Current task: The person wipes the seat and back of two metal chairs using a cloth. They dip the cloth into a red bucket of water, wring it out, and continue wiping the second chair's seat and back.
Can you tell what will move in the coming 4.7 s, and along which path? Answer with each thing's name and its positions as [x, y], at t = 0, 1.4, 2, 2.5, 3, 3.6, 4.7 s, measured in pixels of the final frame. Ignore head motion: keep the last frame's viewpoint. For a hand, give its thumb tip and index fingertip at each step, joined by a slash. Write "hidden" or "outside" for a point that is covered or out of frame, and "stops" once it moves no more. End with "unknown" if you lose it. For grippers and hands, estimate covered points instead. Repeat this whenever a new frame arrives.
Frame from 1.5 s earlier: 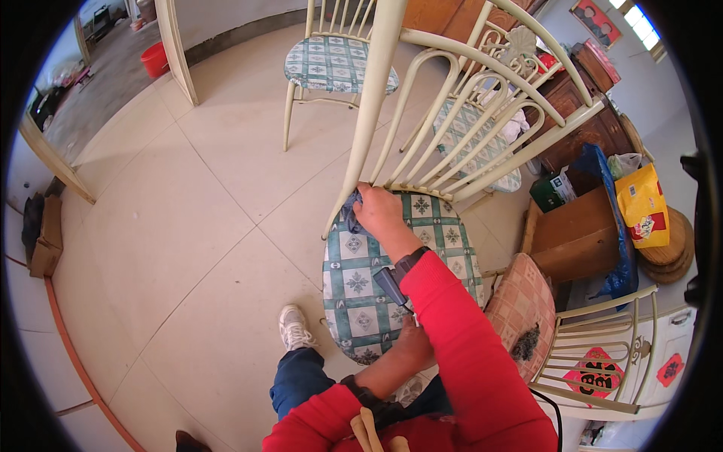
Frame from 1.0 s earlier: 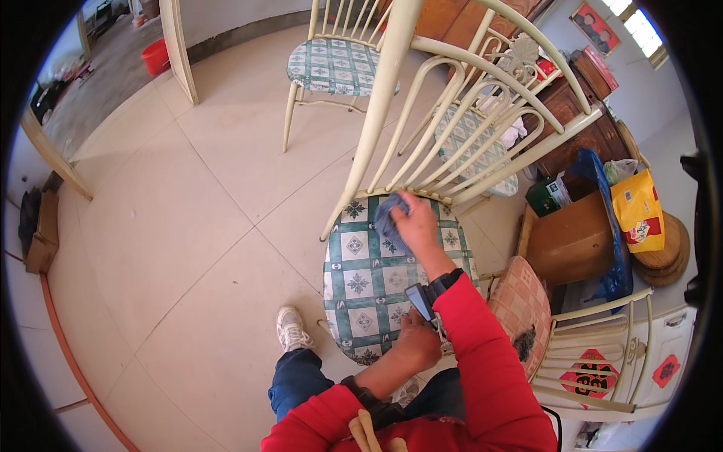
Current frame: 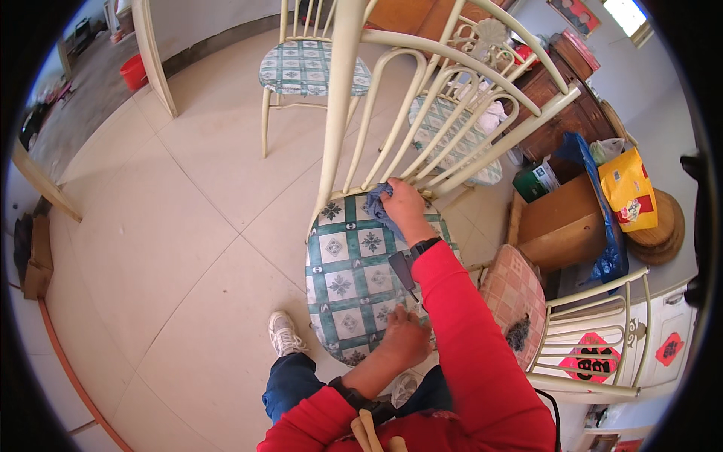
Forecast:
gray cloth: [380, 206] [509, 378] [503, 396] [486, 392] [490, 398] [499, 392] [403, 319]
metal chair with dark green checkered seat: [375, 269] [375, 269] [375, 269] [375, 269] [375, 269] [375, 269] [369, 254]
left hand: [428, 343]/[420, 328] [327, 385]/[332, 380] [427, 401]/[428, 398] unknown
right hand: [383, 194]/[389, 180] [526, 368]/[523, 365] [520, 389]/[516, 384] [506, 384]/[502, 378] [509, 391]/[505, 385] [515, 382]/[512, 375] [414, 312]/[418, 292]

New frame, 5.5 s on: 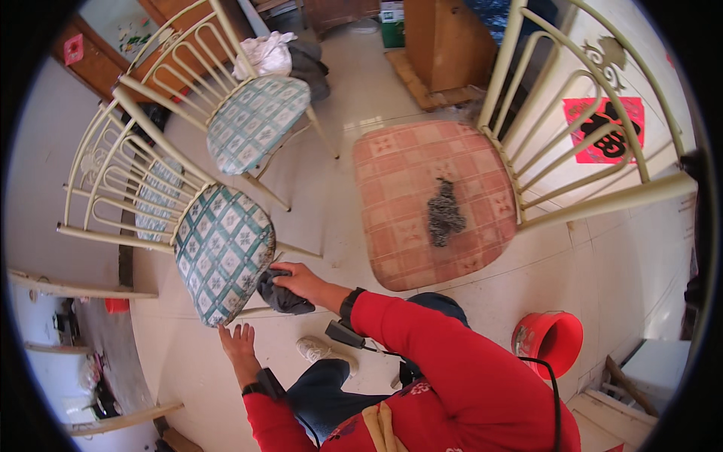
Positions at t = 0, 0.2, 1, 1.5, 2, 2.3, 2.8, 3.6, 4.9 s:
gray cloth: [280, 293] [283, 290] [337, 348] [358, 360] [360, 359] [359, 359] [349, 355] [402, 291] [327, 265]
steel wool scourer: [444, 214] [444, 214] [444, 214] [444, 214] [444, 210] [451, 206] [471, 188] stops
left hand: [217, 325]/[227, 324] [235, 325]/[243, 318] [320, 353]/[324, 343] [339, 364]/[343, 357] [343, 363]/[347, 357] [342, 363]/[345, 359] [333, 359]/[338, 348] [354, 337]/[355, 308] [319, 271]/[333, 262]
right hand: [274, 281]/[269, 268] [275, 276]/[270, 264] [417, 270]/[414, 238] [461, 217]/[461, 199] [440, 217]/[443, 189] [453, 204]/[453, 191] [464, 205]/[473, 183] [397, 286]/[391, 257] [341, 283]/[338, 266]

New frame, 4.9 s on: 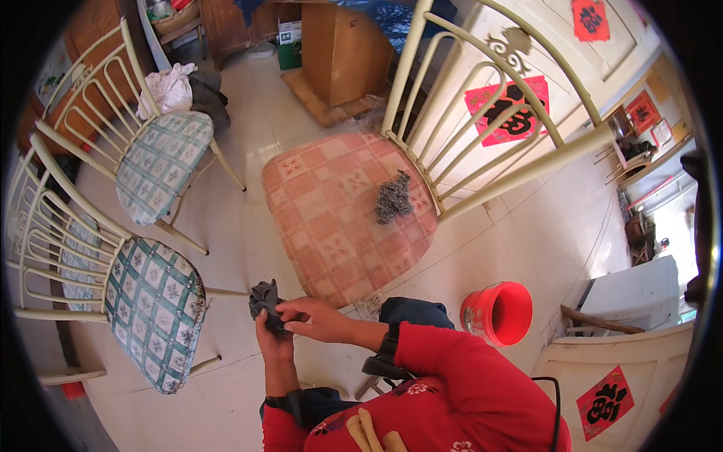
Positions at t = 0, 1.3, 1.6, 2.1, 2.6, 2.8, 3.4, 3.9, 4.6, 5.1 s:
gray cloth: [268, 305] [385, 358] [386, 362] [372, 348] [394, 321] [396, 332] [391, 313] [383, 328] [413, 327] [431, 316]
steel wool scourer: [393, 198] hidden [364, 331] [328, 334] [212, 338] [153, 325] [153, 333] stops
left hand: [260, 312]/[271, 299] [380, 369]/[383, 353] [373, 364]/[380, 351] [363, 358]/[362, 340] [221, 352]/[220, 332] [158, 335]/[160, 322] [162, 353]/[165, 341] [385, 350]/[377, 328] [408, 337]/[406, 310] [394, 350]/[390, 309]
right hand: [289, 321]/[281, 304] [391, 331]/[383, 321] [392, 341]/[377, 326] [372, 363]/[360, 332] [405, 317]/[392, 309] [403, 325]/[392, 320] [410, 297]/[390, 302] [413, 323]/[388, 321] [427, 341]/[401, 317] [449, 311]/[433, 291]

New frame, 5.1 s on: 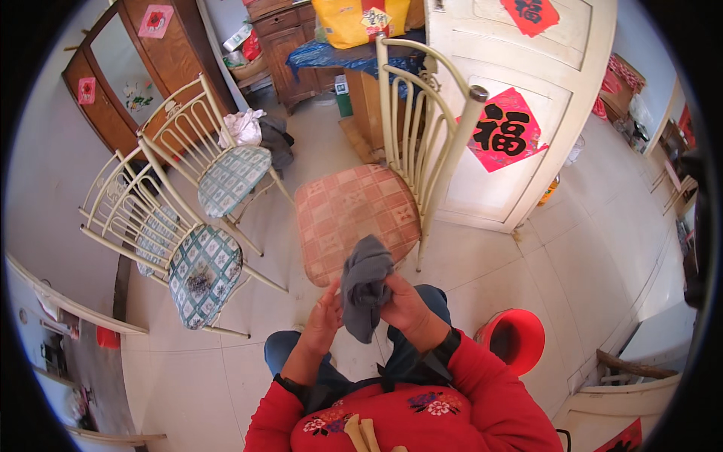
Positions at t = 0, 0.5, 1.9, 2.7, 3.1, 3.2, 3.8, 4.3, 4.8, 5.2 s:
gray cloth: [365, 285] [330, 290] [339, 302] [308, 263] [314, 182] [318, 182] [330, 296] [360, 182] [358, 214] [343, 218]
left hand: [326, 298]/[345, 280] [314, 295]/[333, 290] [307, 266]/[320, 268] [299, 266]/[320, 265] [298, 267]/[322, 264] [296, 265]/[322, 261] [289, 268]/[313, 272] [308, 263]/[323, 264] [299, 263]/[319, 264] [298, 262]/[320, 265]
right hand: [374, 280]/[365, 263] [336, 311]/[341, 273] [355, 293]/[333, 286] [323, 263]/[308, 262] [325, 190]/[312, 183] [329, 183]/[318, 177] [347, 295]/[328, 296] [364, 186]/[357, 177] [370, 217]/[357, 210] [353, 223]/[345, 215]

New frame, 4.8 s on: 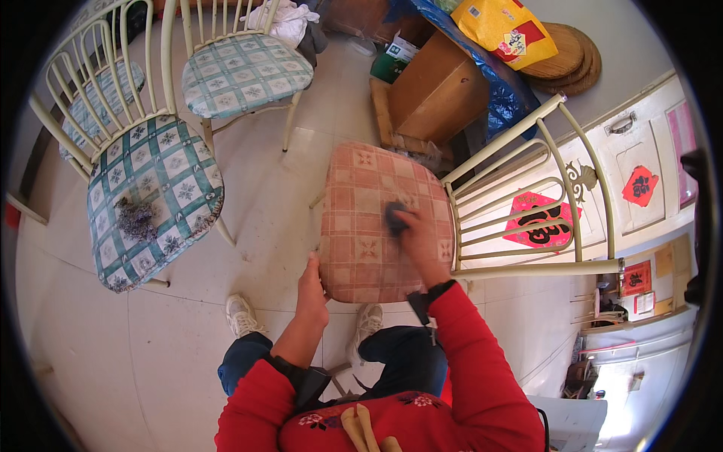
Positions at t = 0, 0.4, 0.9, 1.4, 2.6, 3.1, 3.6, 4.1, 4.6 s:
gray cloth: [394, 218] [377, 214] [441, 246] [331, 275] [412, 287] [445, 282] [317, 344] [391, 262] [385, 237]
left hand: [312, 254]/[326, 256] [313, 253]/[325, 257] [308, 251]/[313, 258] [303, 249]/[312, 255] [296, 246]/[303, 249] [293, 249]/[303, 251] [285, 243]/[299, 244] [303, 247]/[312, 252] [297, 246]/[305, 247]
right hand: [406, 230]/[397, 214] [388, 227]/[382, 212] [441, 256]/[439, 239] [350, 289]/[341, 275] [411, 301]/[413, 285] [441, 293]/[442, 279] [336, 349]/[321, 335] [400, 276]/[399, 258] [391, 245]/[388, 226]

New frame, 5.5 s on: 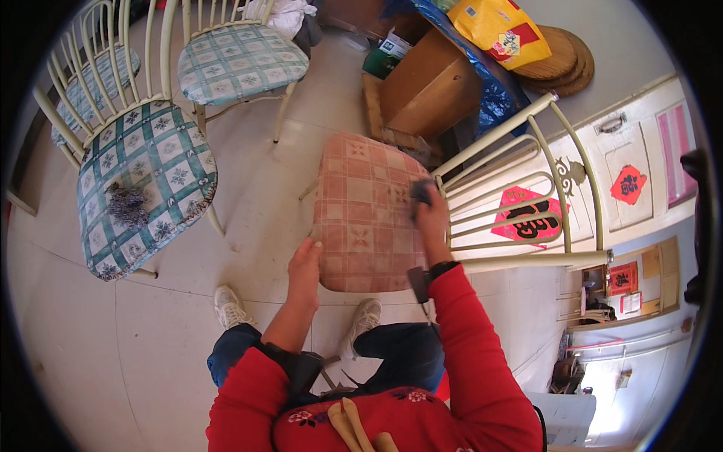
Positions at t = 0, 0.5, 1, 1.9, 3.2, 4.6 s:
gray cloth: [420, 194] [315, 193] [433, 191] [309, 214] [330, 225] [357, 153]
left hand: [317, 243]/[312, 238] [325, 242]/[311, 234] [335, 264]/[309, 243] [289, 223]/[274, 225] [291, 222]/[291, 220] [333, 270]/[309, 236]
right hand: [418, 208]/[420, 191] [334, 209]/[324, 191] [433, 197]/[439, 186] [327, 227]/[313, 221] [343, 240]/[331, 229] [359, 158]/[361, 143]

